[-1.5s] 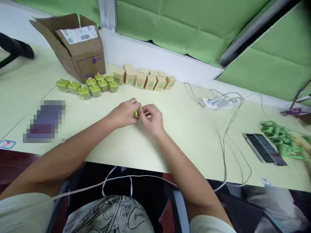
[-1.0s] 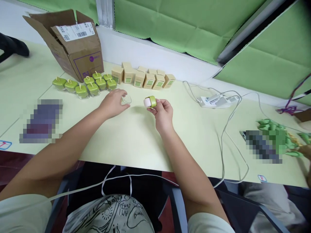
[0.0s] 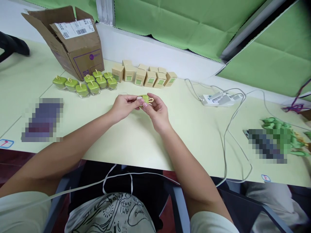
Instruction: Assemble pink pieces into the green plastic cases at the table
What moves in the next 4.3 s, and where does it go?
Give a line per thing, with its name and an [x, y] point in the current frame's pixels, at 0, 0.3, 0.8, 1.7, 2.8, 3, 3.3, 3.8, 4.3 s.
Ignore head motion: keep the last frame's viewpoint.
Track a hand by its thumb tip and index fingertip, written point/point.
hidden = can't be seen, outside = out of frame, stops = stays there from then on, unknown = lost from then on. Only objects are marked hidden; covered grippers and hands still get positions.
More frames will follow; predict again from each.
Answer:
green plastic case lid: [145, 99] [147, 100] [147, 103] [144, 103] [148, 103] [148, 104] [147, 106] [148, 107] [154, 105]
left hand: [151, 102]/[144, 104] [152, 102]/[145, 103] [151, 106]/[143, 104] [142, 104]/[137, 103] [148, 103]/[147, 100] [146, 105]/[148, 95] [146, 106]/[149, 102] [145, 105]/[146, 105] [144, 107]/[142, 103]
right hand: [143, 103]/[147, 95] [145, 103]/[147, 97] [142, 107]/[144, 96] [135, 110]/[140, 97] [141, 110]/[144, 98] [141, 110]/[143, 99] [142, 112]/[147, 103] [142, 114]/[146, 103] [148, 109]/[152, 101]

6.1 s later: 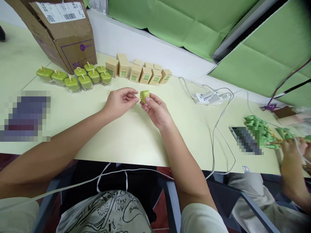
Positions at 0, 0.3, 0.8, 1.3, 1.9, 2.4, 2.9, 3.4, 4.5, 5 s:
green plastic case lid: [144, 96] [143, 97] [142, 97] [143, 98] [145, 100] [142, 105] [139, 104] [136, 91] [141, 98] [141, 98]
small yellow loop handle: [138, 98] [138, 98] [137, 100] [137, 101] [139, 100] [144, 99] [148, 99] [152, 98] [146, 105] [146, 105]
clear plastic case base: [86, 87] [86, 87] [86, 87] [86, 87] [86, 87] [86, 87] [86, 87] [86, 87] [86, 87] [101, 89]
small yellow loop handle: [84, 77] [84, 77] [84, 77] [84, 77] [84, 77] [84, 77] [84, 77] [84, 77] [84, 77] [96, 79]
left hand: [139, 101]/[137, 96] [138, 100]/[139, 100] [136, 99]/[138, 101] [137, 98]/[139, 100] [137, 101]/[143, 99] [137, 110]/[145, 99] [137, 108]/[142, 101] [133, 98]/[134, 88] [76, 53]/[71, 55] [89, 90]/[86, 79]
right hand: [144, 98]/[145, 95] [143, 98]/[144, 97] [142, 98]/[140, 98] [142, 99]/[139, 98] [143, 97]/[141, 99] [138, 101]/[142, 106] [140, 101]/[143, 104] [153, 97]/[154, 99] [155, 95]/[151, 98] [145, 100]/[142, 103]

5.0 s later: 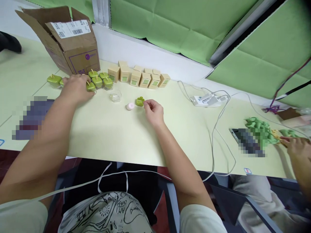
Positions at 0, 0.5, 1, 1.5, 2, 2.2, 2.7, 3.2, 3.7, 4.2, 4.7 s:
green plastic case lid: [91, 86] [115, 89] [134, 110] [132, 93] [115, 86] [112, 88] [115, 90] [133, 102] [133, 104] [130, 105] [132, 108]
clear plastic case base: [104, 93] [117, 94] [135, 115] [138, 117] [143, 99] [133, 92] [126, 94] stops
round pink piece: hidden hidden hidden [131, 97] hidden hidden hidden [138, 104] [137, 105] stops
small yellow loop handle: [99, 85] [110, 87] [133, 106] [125, 86] [110, 81] [108, 84] [111, 85] [127, 97] hidden hidden hidden
left hand: [93, 94]/[90, 84] [120, 98]/[116, 84] [135, 105]/[133, 107] [128, 85]/[124, 90] [117, 78]/[111, 81] [115, 81]/[109, 85] [118, 83]/[113, 87] [134, 103]/[135, 93] [137, 102]/[134, 99] [134, 99]/[137, 103] [138, 102]/[142, 99]
right hand: [144, 102]/[142, 106] [136, 106]/[140, 96] [130, 121]/[127, 106] [135, 123]/[134, 114] [137, 102]/[142, 93] [129, 97]/[131, 90] [129, 90]/[131, 83] [130, 107]/[132, 104] [133, 110]/[133, 101] stops

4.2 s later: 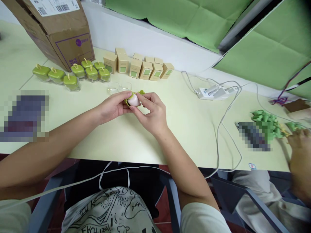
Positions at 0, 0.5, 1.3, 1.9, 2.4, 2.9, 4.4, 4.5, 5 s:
green plastic case lid: [129, 100] [131, 103] [134, 100] [136, 96] [135, 96] [135, 98] [123, 89] [123, 88] [123, 94]
round pink piece: [134, 100] [136, 100] [138, 101] [139, 101] [139, 101] [140, 102] [137, 105] stops
small yellow loop handle: hidden hidden hidden hidden hidden hidden [116, 87] [116, 88] [116, 95]
left hand: [134, 92]/[137, 97] [138, 96]/[143, 92] [134, 100]/[142, 92] [136, 94]/[143, 91] [141, 97]/[146, 93] [143, 98]/[146, 97] [128, 91]/[124, 85] [128, 94]/[125, 86] [130, 102]/[124, 92]
right hand: [133, 106]/[131, 94] [135, 106]/[134, 95] [133, 104]/[135, 96] [133, 105]/[135, 94] [133, 106]/[138, 95] [134, 105]/[139, 100] [134, 108]/[136, 104] [135, 107]/[137, 104] [140, 100]/[143, 99]

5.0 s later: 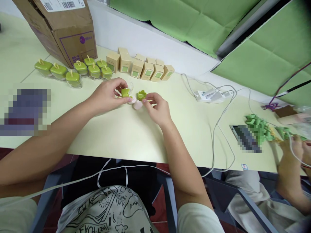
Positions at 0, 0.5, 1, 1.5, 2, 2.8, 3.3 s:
green plastic case lid: [125, 93] [124, 98] [137, 103] [144, 101] stops
small yellow loop handle: [119, 94] [118, 99] [127, 99] [138, 100] stops
left hand: [132, 101]/[126, 91] [125, 105]/[125, 97] [140, 112]/[140, 101] [141, 103]/[140, 103] [137, 102]/[141, 101] [138, 105]/[141, 103] [138, 102]/[140, 100]
right hand: [141, 100]/[144, 98] [145, 98]/[147, 97] [135, 104]/[135, 97] [141, 97]/[140, 98] [138, 101]/[140, 103] [138, 103]/[141, 109] [140, 101]/[139, 106]

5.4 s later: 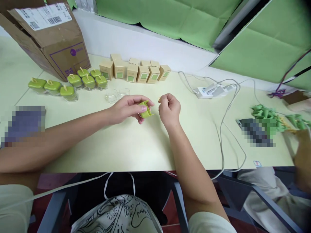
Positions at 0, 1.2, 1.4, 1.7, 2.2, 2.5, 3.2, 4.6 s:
green plastic case lid: [145, 109] [120, 113] [120, 113] [120, 113] [120, 113] [120, 113] [120, 113] [128, 118]
small yellow loop handle: [159, 100] [149, 109] [149, 109] [149, 109] [149, 109] [149, 109] [149, 109] hidden
left hand: [151, 112]/[153, 107] [121, 118]/[120, 109] [117, 112]/[115, 102] [94, 90]/[82, 95] [106, 98]/[92, 100] [109, 99]/[93, 101] [109, 101]/[95, 103] [128, 125]/[130, 112]
right hand: [159, 92]/[159, 103] [148, 108]/[148, 109] [154, 99]/[158, 105] [159, 102]/[171, 105] [157, 103]/[170, 104] [157, 103]/[169, 104] [150, 104]/[157, 105] [138, 105]/[141, 103]

